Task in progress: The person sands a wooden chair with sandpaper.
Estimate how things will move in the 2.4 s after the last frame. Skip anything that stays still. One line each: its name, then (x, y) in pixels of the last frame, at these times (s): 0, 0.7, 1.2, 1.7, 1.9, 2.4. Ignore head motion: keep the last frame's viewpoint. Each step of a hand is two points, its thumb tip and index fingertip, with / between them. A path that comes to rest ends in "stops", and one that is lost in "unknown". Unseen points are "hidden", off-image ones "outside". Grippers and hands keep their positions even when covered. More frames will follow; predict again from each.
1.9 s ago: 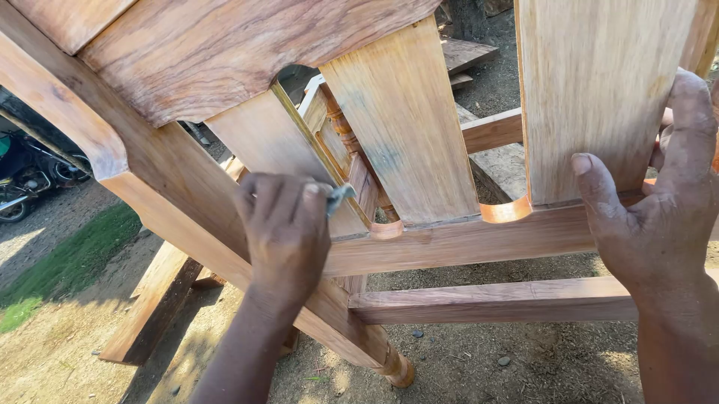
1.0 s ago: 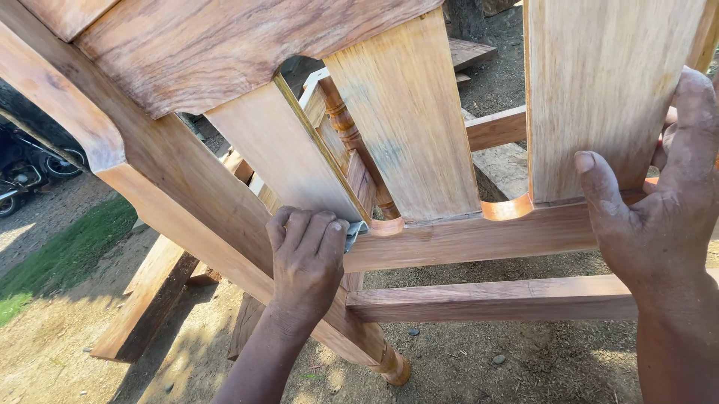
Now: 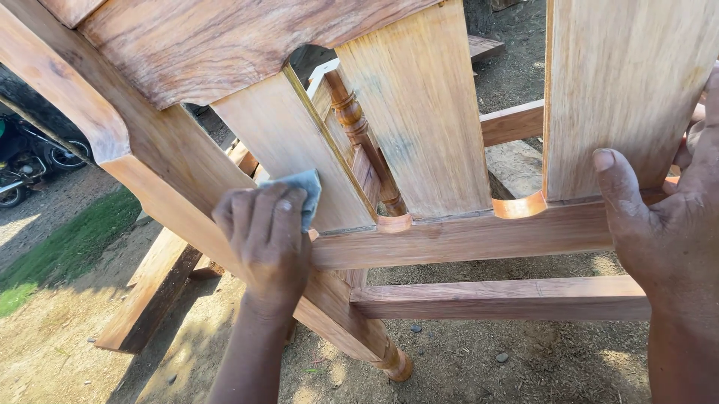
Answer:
folded gray sandpaper: (301, 191) (322, 227) (327, 237) (319, 238) (311, 233) (335, 243)
left hand: (305, 193)/(299, 191) (307, 239)/(314, 217) (316, 241)/(321, 226) (313, 242)/(313, 226) (305, 228)/(303, 225) (331, 231)/(328, 231)
right hand: (596, 157)/(695, 92) (599, 158)/(699, 93) (601, 156)/(715, 92) (595, 164)/(702, 92) (599, 169)/(675, 114) (601, 164)/(657, 138)

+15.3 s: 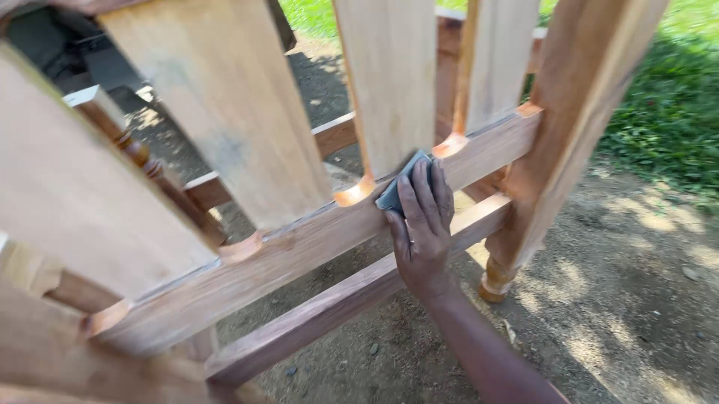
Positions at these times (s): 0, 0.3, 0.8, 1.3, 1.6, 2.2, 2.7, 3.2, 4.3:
folded gray sandpaper: (402, 186) (488, 152) (315, 238) (355, 222) (255, 265) (241, 272) (294, 262) (398, 199) (181, 306)
right hand: (395, 204)/(410, 173) (464, 168)/(494, 139) (307, 264)/(308, 240) (335, 245)/(351, 213) (259, 290)/(265, 254) (230, 324)/(254, 262) (268, 315)/(300, 259) (355, 244)/(400, 192) (201, 354)/(188, 306)

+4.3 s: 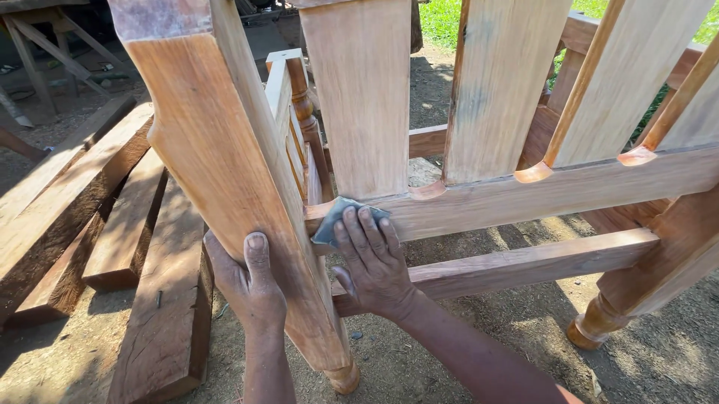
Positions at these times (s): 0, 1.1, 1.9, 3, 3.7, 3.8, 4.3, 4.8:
folded gray sandpaper: (343, 220) (319, 238) (403, 231) (353, 236) (339, 245) (360, 243) (394, 232) (439, 230)
right hand: (340, 265)/(352, 221) (346, 258)/(316, 235) (415, 251)/(385, 235) (370, 261)/(339, 238) (357, 271)/(329, 256) (378, 266)/(350, 252) (404, 252)/(379, 241) (439, 251)/(418, 237)

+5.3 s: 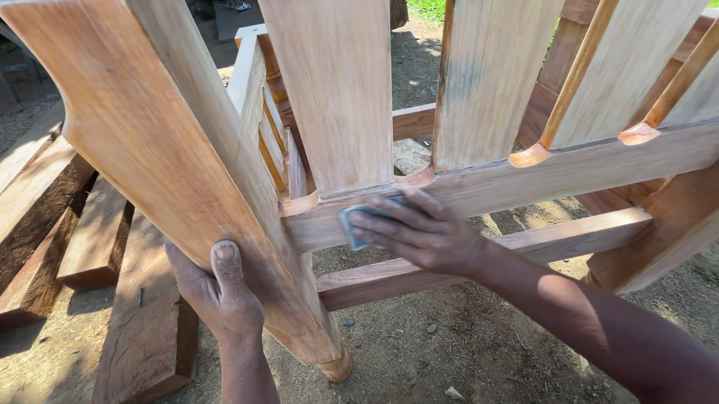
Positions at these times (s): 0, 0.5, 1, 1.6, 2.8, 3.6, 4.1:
folded gray sandpaper: (368, 221) (442, 201) (326, 224) (380, 199) (378, 212) (378, 212) (369, 211)
left hand: (221, 244)/(191, 219) (217, 244)/(195, 221) (242, 238)/(203, 216) (367, 213)/(362, 207) (370, 223)/(357, 211) (393, 251)/(355, 207) (385, 221)/(361, 211)
right hand: (387, 236)/(356, 225) (443, 219)/(422, 208) (344, 251)/(315, 231) (379, 225)/(387, 197) (398, 235)/(407, 211) (396, 250)/(401, 235) (437, 241)/(427, 217)

